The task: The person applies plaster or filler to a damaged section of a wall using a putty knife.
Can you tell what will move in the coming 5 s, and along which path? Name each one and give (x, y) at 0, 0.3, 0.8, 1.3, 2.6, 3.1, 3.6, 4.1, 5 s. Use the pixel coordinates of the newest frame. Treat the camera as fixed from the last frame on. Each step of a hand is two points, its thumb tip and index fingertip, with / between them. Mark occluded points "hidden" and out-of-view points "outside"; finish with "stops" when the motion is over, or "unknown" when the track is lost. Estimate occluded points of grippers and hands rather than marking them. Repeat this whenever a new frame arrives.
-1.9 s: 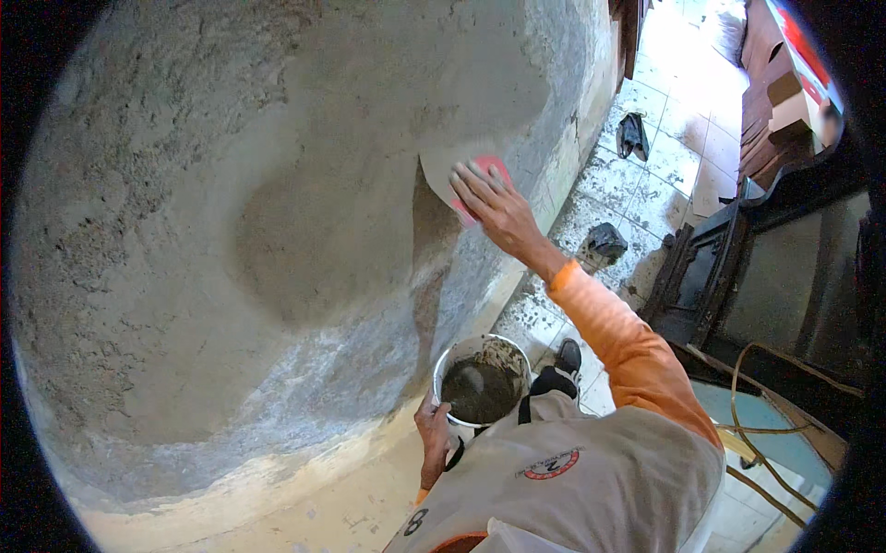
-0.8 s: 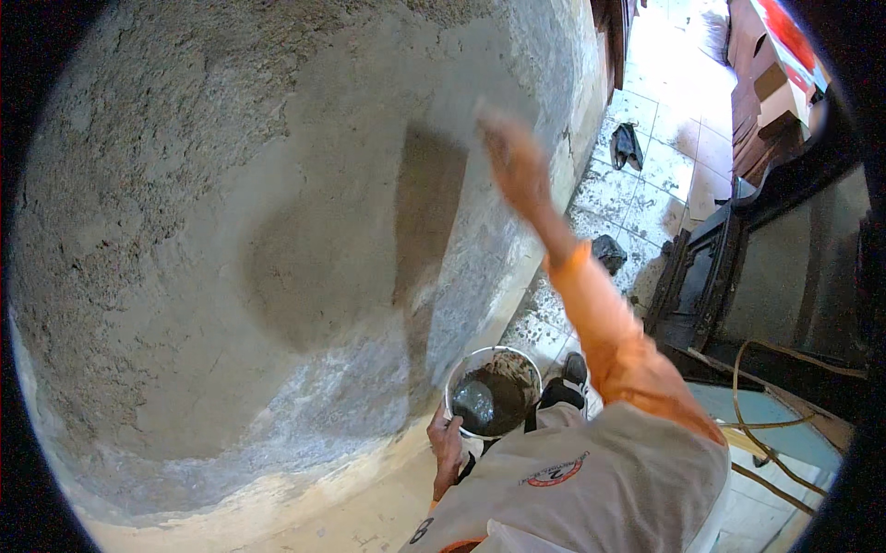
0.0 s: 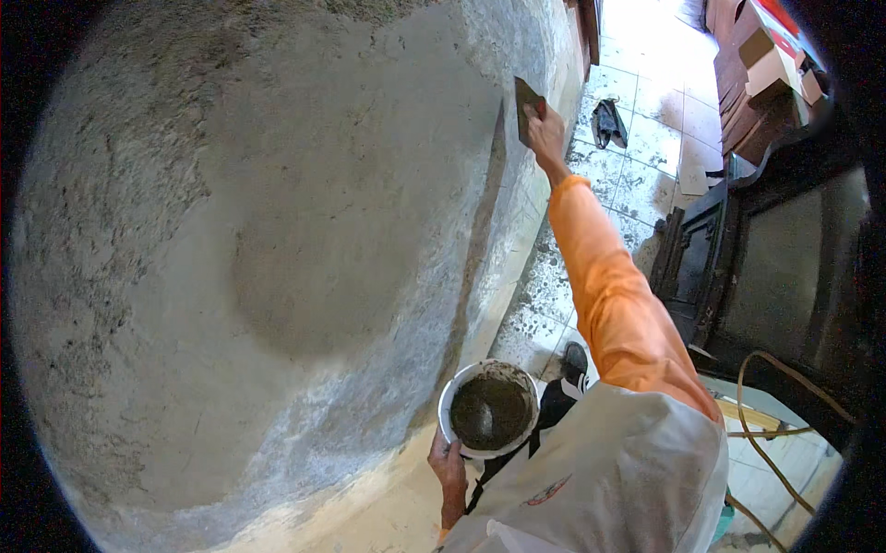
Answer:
white plaster bucket: (489, 409) (492, 416) (476, 417) (467, 428) (446, 471) (442, 486) (450, 493) (476, 493) (533, 522)
red putty knife: (527, 109) (480, 111) (365, 351) (303, 273) (201, 459) (208, 484) (610, 392) (590, 424) (522, 506)
left hand: (459, 440)/(447, 423) (463, 449)/(452, 430) (453, 439)/(438, 420) (440, 455)/(425, 438) (427, 489)/(415, 474) (427, 503)/(413, 488) (435, 511)/(421, 496) (450, 512)/(438, 497) (492, 521)/(488, 509)
right hand: (523, 107)/(525, 108) (484, 127)/(485, 122) (398, 343)/(380, 326) (328, 310)/(318, 290) (234, 467)/(216, 463) (236, 485)/(209, 487) (604, 408)/(606, 402) (632, 482)/(640, 476) (534, 505)/(527, 495)

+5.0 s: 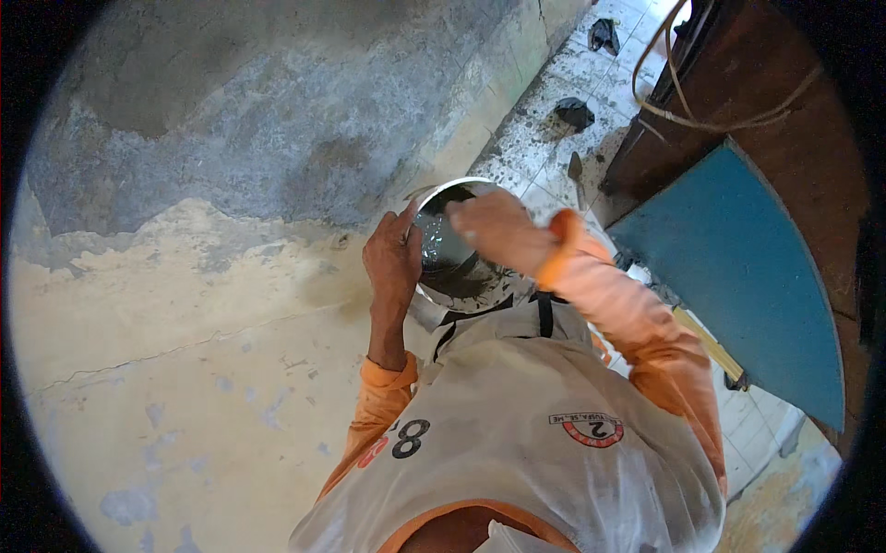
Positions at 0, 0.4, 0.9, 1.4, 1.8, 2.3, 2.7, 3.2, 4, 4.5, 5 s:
white plaster bucket: (464, 249) (441, 190) (396, 155) (411, 153) (408, 172) (405, 167) (410, 164) (409, 152) (436, 80) (458, 51) (455, 40)
red putty knife: (454, 232) (447, 188) (432, 74) outside outside outside outside (362, 42) (450, 78) (465, 86) hidden
left hand: (415, 229)/(413, 204) (389, 185)/(387, 164) (354, 164)/(350, 146) (363, 172)/(356, 156) (362, 184)/(359, 168) (360, 178)/(355, 162) (367, 173)/(363, 158) (370, 166)/(362, 147) (393, 86)/(392, 71) (425, 57)/(421, 39) (438, 49)/(435, 32)
right hand: (467, 231)/(461, 220) (449, 185)/(441, 167) (443, 59)/(443, 54) outside outside (388, 4)/outside (361, 16)/outside (386, 59)/(378, 40) (458, 85)/(458, 73) (467, 89)/(472, 81) (431, 70)/(429, 69)

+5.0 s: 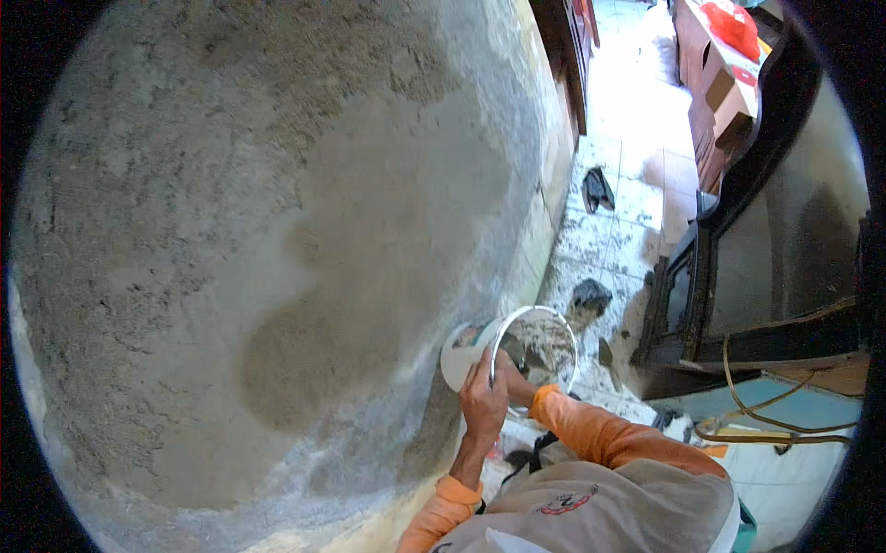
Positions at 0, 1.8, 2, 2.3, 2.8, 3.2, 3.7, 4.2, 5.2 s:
white plaster bucket: (512, 355) (502, 409) (499, 410) (495, 409) (489, 420) (488, 425) (499, 404) (509, 398) (510, 385)
red putty knife: hidden (468, 65) (452, 56) (452, 58) (433, 56) (361, 28) (470, 80) (454, 36) (489, 58)
left hand: (498, 371)/(489, 346) (463, 429)/(449, 405) (461, 431)/(449, 409) (457, 431)/(448, 410) (453, 440)/(446, 416) (451, 441)/(441, 416) (466, 427)/(452, 404) (472, 417)/(464, 397) (473, 407)/(462, 385)
right hand: (479, 362)/(475, 356) (475, 44)/(474, 45) (455, 48)/(454, 37) (443, 33)/(447, 29) (412, 37)/(406, 11) outside (478, 55)/(474, 59) (461, 13)/(459, 15) (483, 34)/(479, 36)

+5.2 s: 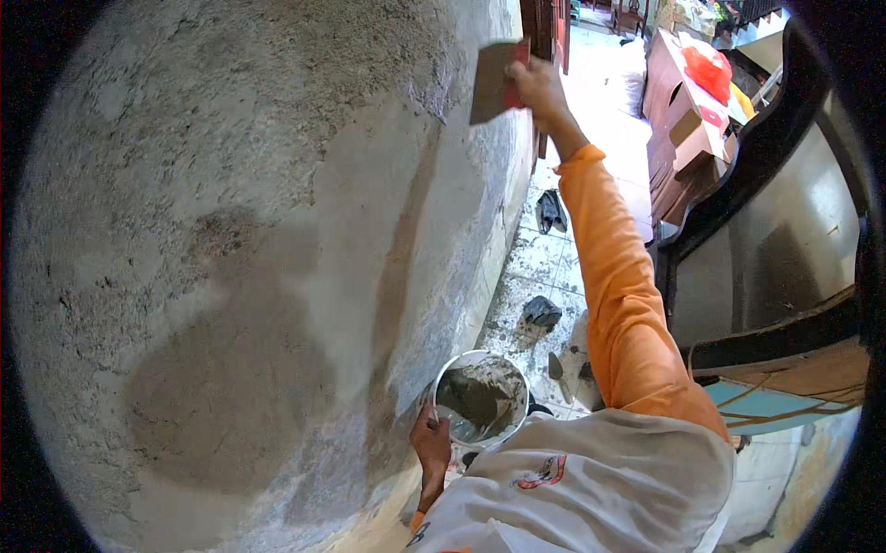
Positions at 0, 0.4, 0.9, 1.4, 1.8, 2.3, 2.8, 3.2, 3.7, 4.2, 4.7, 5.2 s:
white plaster bucket: (480, 398) (485, 390) (495, 384) (496, 386) (496, 365) (499, 351) (502, 349) (515, 340) (518, 319) (518, 320) (489, 333) (483, 343)
red putty knife: (498, 80) (433, 58) (468, 82) (515, 151) (501, 351) (448, 358) (490, 324) (511, 329) (507, 328) (504, 327) (508, 321) (486, 212)
left hand: (445, 420)/(432, 399) (450, 414)/(435, 394) (464, 413)/(446, 391) (454, 400)/(442, 382) (452, 369)/(445, 345) (439, 345)/(435, 321) (457, 340)/(457, 315) (497, 347)/(500, 316) (531, 341)/(535, 308) (468, 331)/(458, 306) (446, 352)/(430, 329) (435, 361)/(424, 337)
right hand: (499, 56)/(492, 57) (437, 31)/(439, 44) (475, 64)/(471, 70) (542, 144)/(526, 142) (511, 353)/(507, 342) (461, 363)/(459, 353) (496, 340)/(490, 328) (516, 332)/(518, 324) (501, 339)/(494, 325) (511, 319)/(507, 318) (529, 310)/(521, 313) (519, 204)/(506, 205)

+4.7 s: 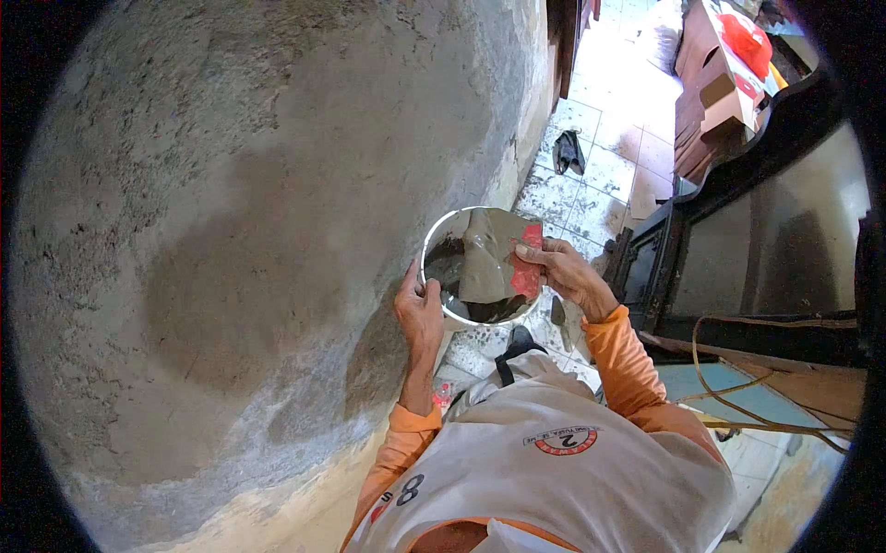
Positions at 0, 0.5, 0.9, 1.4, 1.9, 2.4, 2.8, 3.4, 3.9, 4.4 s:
white plaster bucket: (479, 268) (472, 278) (469, 306) (463, 326) (453, 348) (448, 359) (459, 355) (453, 377) (445, 375) (442, 370)
red putty knife: (500, 257) (479, 139) outside outside outside outside outside outside outside outside
left hand: (432, 284)/(418, 259) (420, 292)/(411, 267) (422, 315)/(415, 289) (418, 328)/(413, 300) (411, 344)/(406, 316) (408, 359)/(402, 334) (417, 362)/(409, 337) (416, 382)/(408, 356) (409, 385)/(401, 362) (413, 391)/(402, 370)
right hand: (522, 247)/(515, 250) (515, 131)/(502, 133) outside outside unknown

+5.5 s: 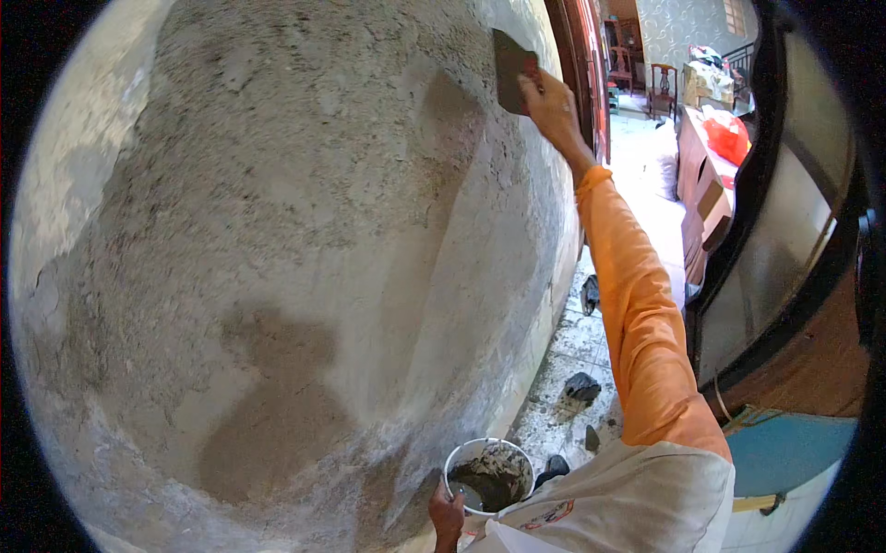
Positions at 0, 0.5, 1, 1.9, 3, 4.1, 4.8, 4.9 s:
white plaster bucket: (489, 477) (497, 467) (510, 450) (514, 442) (519, 440) (520, 434) (541, 418) (539, 419)
red putty knife: (515, 72) (436, 196) (443, 90) (469, 242) (447, 153) (507, 146) (537, 169) (515, 168)
left hand: (461, 493)/(451, 480) (472, 492)/(459, 476) (482, 476)/(467, 460) (490, 470)/(473, 456) (492, 462)/(477, 449) (495, 457)/(479, 437) (505, 434)/(496, 407) (503, 437)/(494, 411)
right hand: (522, 79)/(523, 76) (459, 225)/(450, 191) (466, 128)/(462, 92) (488, 262)/(478, 232) (465, 192)/(458, 156) (515, 183)/(513, 158) (538, 186)/(541, 180) (518, 191)/(520, 181)

